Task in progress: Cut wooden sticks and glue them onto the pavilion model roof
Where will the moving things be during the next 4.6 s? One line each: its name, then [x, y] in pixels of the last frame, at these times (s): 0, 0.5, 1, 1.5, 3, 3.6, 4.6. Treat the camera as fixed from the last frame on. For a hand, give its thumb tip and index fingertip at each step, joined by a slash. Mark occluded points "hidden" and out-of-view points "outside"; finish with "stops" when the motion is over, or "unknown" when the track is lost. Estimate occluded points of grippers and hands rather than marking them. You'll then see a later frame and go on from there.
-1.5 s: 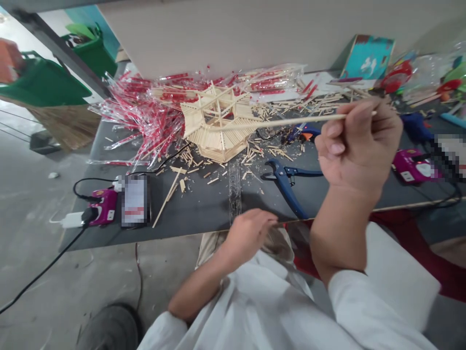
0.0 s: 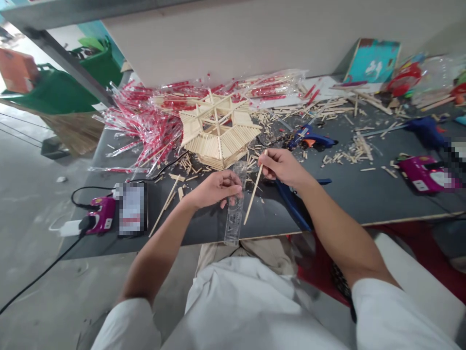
long wooden stick: [254, 191] [244, 195] [246, 200] [245, 200] [242, 199] stops
left hand: [245, 189]/[240, 189] [250, 187]/[247, 190] [249, 187]/[248, 188] [250, 187]/[246, 193] [243, 182]/[239, 190] [238, 175]/[241, 182] [237, 174]/[239, 177]
right hand: [258, 159]/[262, 167] [242, 176]/[252, 182] [238, 179]/[251, 183] [240, 176]/[247, 182] [253, 191]/[253, 185] [238, 205]/[238, 213] [238, 206]/[234, 216]

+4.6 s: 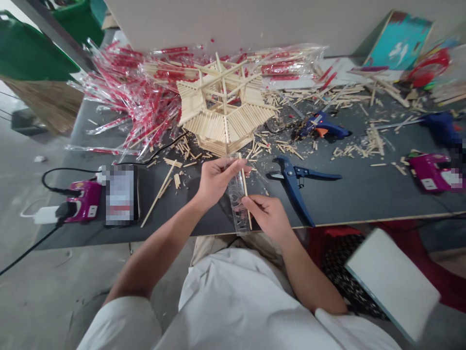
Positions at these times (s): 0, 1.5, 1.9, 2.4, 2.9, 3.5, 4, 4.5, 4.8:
long wooden stick: [245, 191] [241, 190] [240, 188] stops
left hand: [245, 161]/[246, 165] [236, 154]/[237, 159] stops
right hand: [243, 198]/[237, 208] [235, 173]/[229, 179] [235, 174]/[233, 177] [237, 175]/[235, 181] stops

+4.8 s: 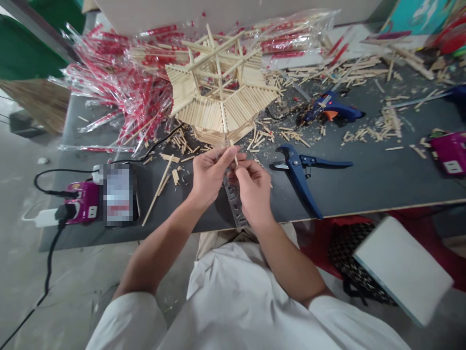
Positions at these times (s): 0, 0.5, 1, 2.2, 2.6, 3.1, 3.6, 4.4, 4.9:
long wooden stick: [240, 179] [254, 179] [275, 173] [248, 155] [248, 157] [250, 155] [255, 152] [278, 145] [269, 144]
clear plastic ruler: [233, 193] [227, 197] [222, 204] stops
blue cutting pliers: [299, 168] [299, 168] [299, 168] [299, 168] [299, 168] [299, 168] [299, 168] [303, 172] [274, 179]
left hand: [238, 147]/[239, 150] [225, 141]/[230, 149] [206, 141]/[197, 128] [235, 162]/[241, 158] [235, 162]/[243, 157] [239, 160]/[243, 156] [238, 161]/[243, 156] [239, 163]/[243, 160] [234, 162]/[236, 158]
right hand: [237, 167]/[235, 174] [251, 160]/[247, 163] [284, 174]/[279, 175] [255, 158]/[248, 158] [256, 157]/[248, 157] [257, 156]/[247, 156] [264, 148]/[254, 149] [305, 189]/[319, 166] [287, 189]/[284, 173]

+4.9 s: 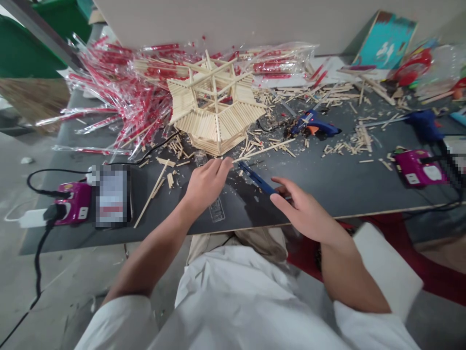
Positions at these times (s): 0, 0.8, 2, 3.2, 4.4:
blue cutting pliers: [262, 184] [250, 177] [246, 176] [258, 184] [261, 174]
blue hot glue gun: [315, 124] [315, 124] [315, 124] [315, 124] [350, 43]
left hand: [227, 168]/[229, 164] [230, 170]/[232, 165] [226, 170]/[231, 165] [195, 177]/[203, 175] [175, 31]/[181, 24]
right hand: [273, 194]/[272, 179] [261, 187]/[252, 179] [254, 189]/[253, 203] [263, 195]/[279, 179] [321, 76]/[347, 53]

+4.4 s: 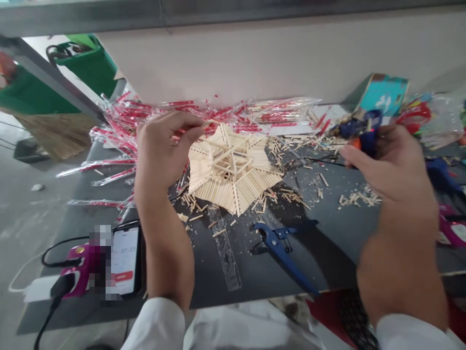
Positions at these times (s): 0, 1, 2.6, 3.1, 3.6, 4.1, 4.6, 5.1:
short cut wooden stick piece: [206, 122] [223, 125] [216, 118] [219, 120] [241, 142] [246, 143] [265, 151] [257, 152]
blue hot glue gun: [364, 131] [288, 111] [303, 115] [310, 116] [320, 150] [307, 162] hidden hidden
left hand: [201, 130]/[207, 125] [230, 131]/[226, 128] [219, 129]/[220, 121] [223, 131]/[228, 122] [236, 143]/[245, 141] [239, 145]/[246, 148] [253, 152]/[263, 158] [250, 149]/[258, 156]
right hand: [336, 152]/[360, 134] [286, 132]/[287, 124] [302, 139]/[302, 126] [309, 140]/[302, 111] [321, 160]/[332, 161] [303, 164]/[312, 165] [272, 156]/[272, 152] [265, 157]/[263, 160]

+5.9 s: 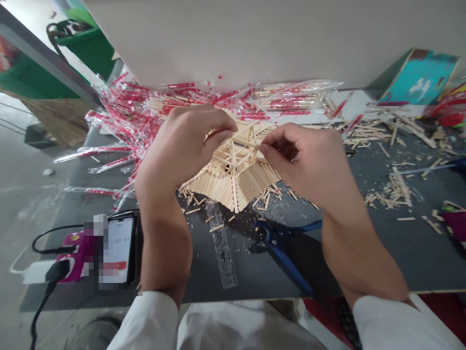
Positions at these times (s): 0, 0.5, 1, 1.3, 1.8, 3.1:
left hand: [228, 131]/[238, 136] [231, 141]/[238, 145] [232, 140]/[237, 144] [232, 139]/[236, 143] [233, 141]/[237, 144] [203, 130]/[205, 127]
right hand: [265, 149]/[261, 154] [263, 149]/[260, 151] [269, 146]/[265, 148] [266, 148]/[262, 154] [268, 149]/[264, 153] [273, 154]/[275, 144]

